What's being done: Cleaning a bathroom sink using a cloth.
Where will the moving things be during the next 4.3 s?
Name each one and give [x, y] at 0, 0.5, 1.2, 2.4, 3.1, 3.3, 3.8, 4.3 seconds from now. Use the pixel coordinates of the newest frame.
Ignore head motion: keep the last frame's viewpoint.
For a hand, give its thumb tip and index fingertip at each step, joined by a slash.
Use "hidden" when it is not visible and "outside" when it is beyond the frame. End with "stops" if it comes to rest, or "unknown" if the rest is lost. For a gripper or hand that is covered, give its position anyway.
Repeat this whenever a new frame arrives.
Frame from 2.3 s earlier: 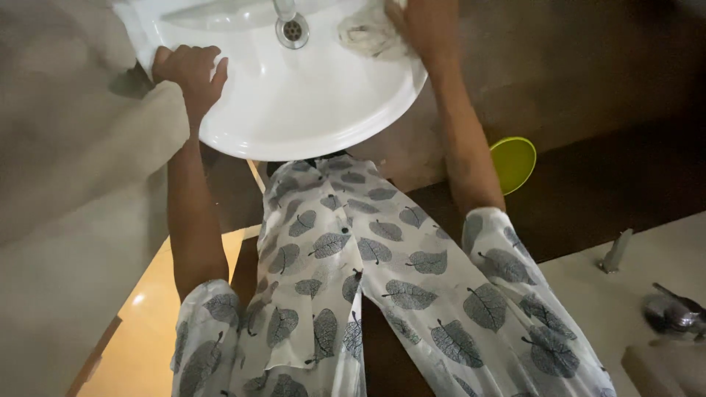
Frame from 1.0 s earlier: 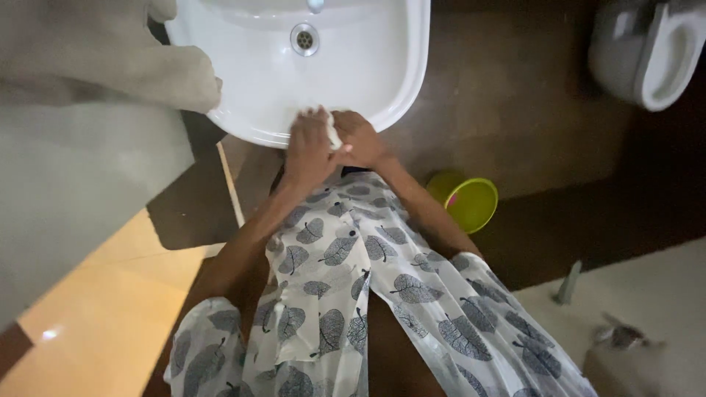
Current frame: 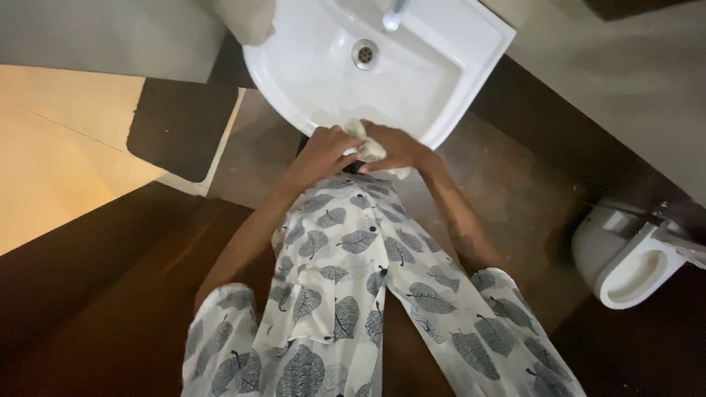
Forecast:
small off-white cleaning cloth: [366, 146] [248, 74] [394, 134] [393, 77] [276, 46] outside [287, 59] [424, 103]
left hand: [359, 159]/[361, 146] [237, 78]/[236, 75] [303, 116]/[309, 111] outside outside [243, 20]/outside [289, 17]/outside [306, 2]/outside
right hand: [362, 173]/[363, 126] [261, 98]/[243, 49] [372, 148]/[388, 124] [367, 87]/[393, 76] [283, 75]/[273, 38] [306, 5]/outside [290, 84]/[277, 54] [414, 119]/[423, 97]

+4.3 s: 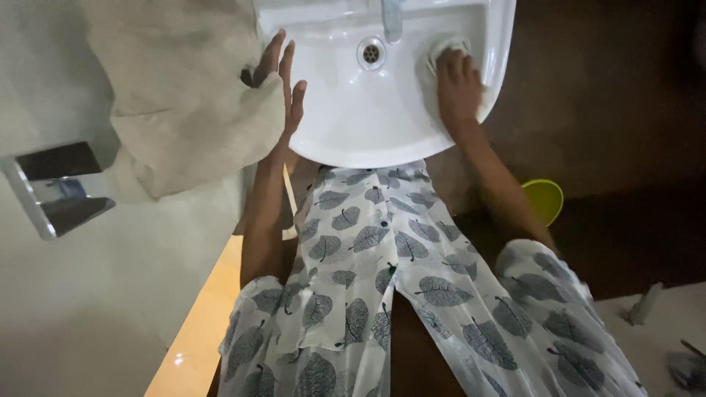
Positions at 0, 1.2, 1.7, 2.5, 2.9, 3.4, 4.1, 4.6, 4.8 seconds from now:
small off-white cleaning cloth: [448, 58] [379, 88] [371, 80] [365, 116] [357, 74] [398, 97] [310, 123] [432, 53] [381, 55]
left hand: [302, 80]/[293, 47] [299, 87]/[299, 65] [292, 86]/[284, 55] [304, 83]/[299, 59] [293, 80]/[296, 69] [293, 81]/[299, 71] [292, 80]/[297, 72] [306, 84]/[296, 58] [285, 96]/[281, 57]
right hand: [446, 80]/[444, 55] [400, 88]/[392, 69] [364, 105]/[392, 56] [387, 127]/[375, 115] [370, 93]/[368, 77] [411, 113]/[420, 98] [317, 136]/[310, 98] [435, 69]/[458, 42] [378, 60]/[404, 46]

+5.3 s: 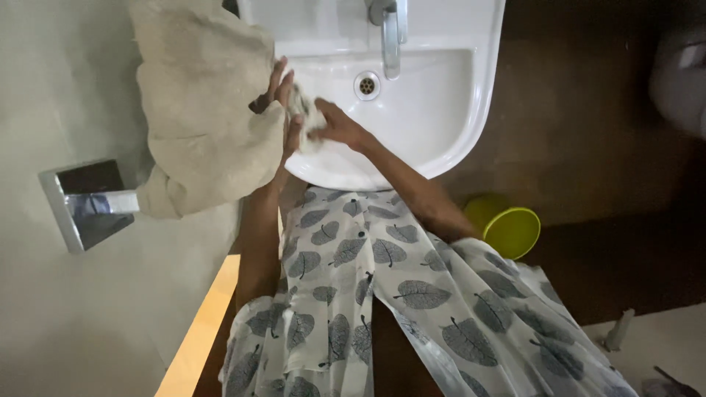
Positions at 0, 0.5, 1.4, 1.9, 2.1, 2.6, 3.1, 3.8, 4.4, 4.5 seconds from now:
small off-white cleaning cloth: [304, 116] [425, 89] [433, 129] [317, 95] [320, 133] [423, 149] [400, 93] [389, 124] [299, 94] [298, 98]
left hand: [301, 110]/[289, 69] [304, 99]/[298, 83] [291, 98]/[285, 78] [287, 100]/[283, 81] [290, 99]/[288, 80] [294, 101]/[292, 84] [295, 101]/[292, 85] [298, 102]/[291, 85] [289, 99]/[272, 64] [285, 101]/[262, 63]
right hand: [307, 132]/[307, 109] [426, 120]/[438, 98] [443, 144]/[438, 135] [329, 117]/[323, 84] [342, 136]/[317, 126] [433, 127]/[422, 124] [390, 121]/[406, 75] [393, 142]/[383, 123] [297, 100]/[304, 65] [296, 122]/[292, 78]

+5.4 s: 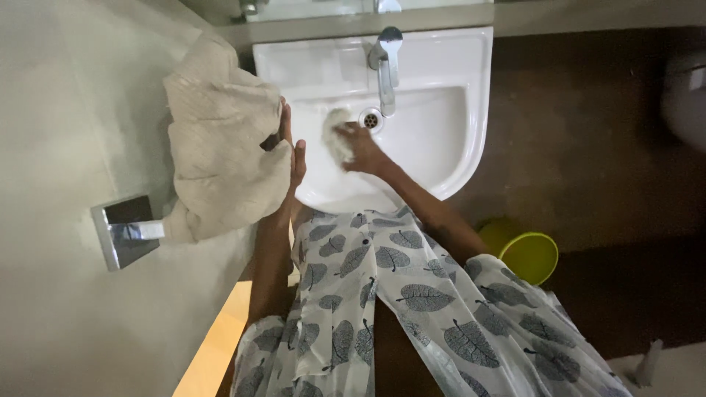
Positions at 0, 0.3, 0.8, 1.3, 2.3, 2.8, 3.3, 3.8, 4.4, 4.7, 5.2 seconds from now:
small off-white cleaning cloth: [340, 137] [301, 102] [335, 121] [428, 148] [382, 176] [376, 132] [340, 191] [439, 126] [414, 127] [362, 127] [411, 148]
left hand: [299, 145]/[286, 107] [299, 138]/[282, 102] [303, 140]/[284, 106] [297, 136]/[284, 106] [308, 133]/[294, 107] [308, 134]/[295, 111] [306, 138]/[297, 117] [311, 142]/[302, 119] [308, 139]/[304, 119] stops
right hand: [342, 167]/[334, 131] [314, 139]/[301, 99] [348, 141]/[342, 106] [426, 161]/[447, 143] [381, 179]/[373, 165] [378, 146]/[378, 124] [356, 182]/[339, 176] [434, 138]/[457, 120] [400, 150]/[415, 108] [354, 154]/[370, 117] [412, 166]/[412, 144]

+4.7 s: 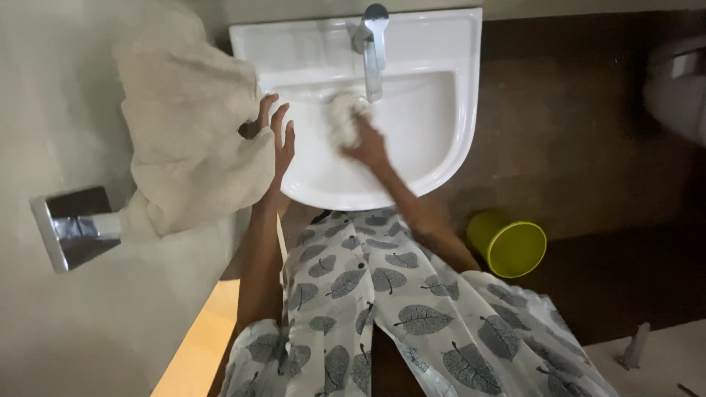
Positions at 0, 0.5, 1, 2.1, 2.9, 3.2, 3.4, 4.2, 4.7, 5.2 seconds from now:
small off-white cleaning cloth: [346, 119] [398, 140] [300, 175] [374, 184] [396, 169] [399, 77] [396, 71] [463, 43] [461, 172] [471, 149]
left hand: [287, 127]/[283, 107] [290, 126]/[285, 108] [287, 126]/[285, 110] [300, 133]/[294, 116] [308, 143]/[301, 131] [361, 143]/[340, 127] [390, 111]/[355, 90] [386, 86]/[361, 67] [455, 178]/[463, 149] [467, 164]/[477, 136]
right hand: [339, 147]/[354, 109] [399, 158]/[398, 136] [311, 194]/[304, 159] [378, 200]/[373, 174] [405, 176]/[409, 154] [394, 94]/[395, 55] [395, 93]/[392, 52] [453, 69]/[468, 32] [461, 190]/[466, 172] [460, 172]/[486, 137]

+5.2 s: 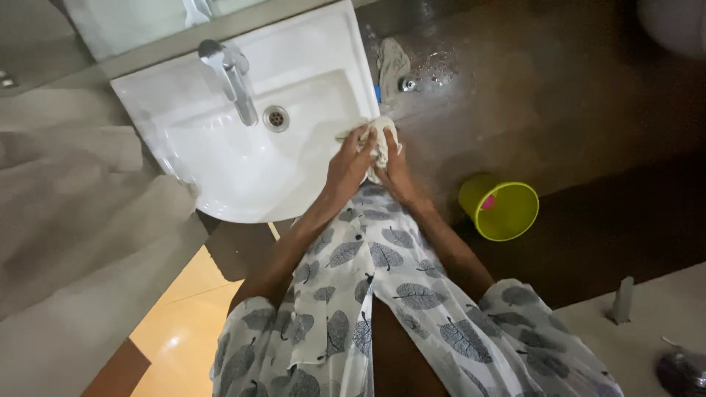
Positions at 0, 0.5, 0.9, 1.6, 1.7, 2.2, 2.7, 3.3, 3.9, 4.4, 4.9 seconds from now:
small off-white cleaning cloth: [376, 143] [354, 23] [363, 81] [367, 92] [354, 63] [352, 39] [376, 131] [333, 35] [374, 125] [365, 116] [329, 204]
left hand: [374, 160]/[375, 131] [345, 40]/[342, 16] [360, 102]/[363, 83] [362, 115]/[363, 97] [352, 92]/[354, 72] [340, 56]/[341, 26] [368, 159]/[372, 134] [347, 168]/[341, 151] [363, 135]/[342, 96] [379, 140]/[355, 94] [339, 224]/[321, 193]
right hand: [375, 166]/[389, 129] [349, 50]/[355, 4] [367, 116]/[381, 79] [369, 115]/[377, 76] [357, 85]/[371, 49] [345, 31]/[358, 4] [377, 137]/[388, 126] [339, 57]/[336, 38] [367, 129]/[358, 110] [366, 122]/[360, 97] [335, 220]/[326, 193]

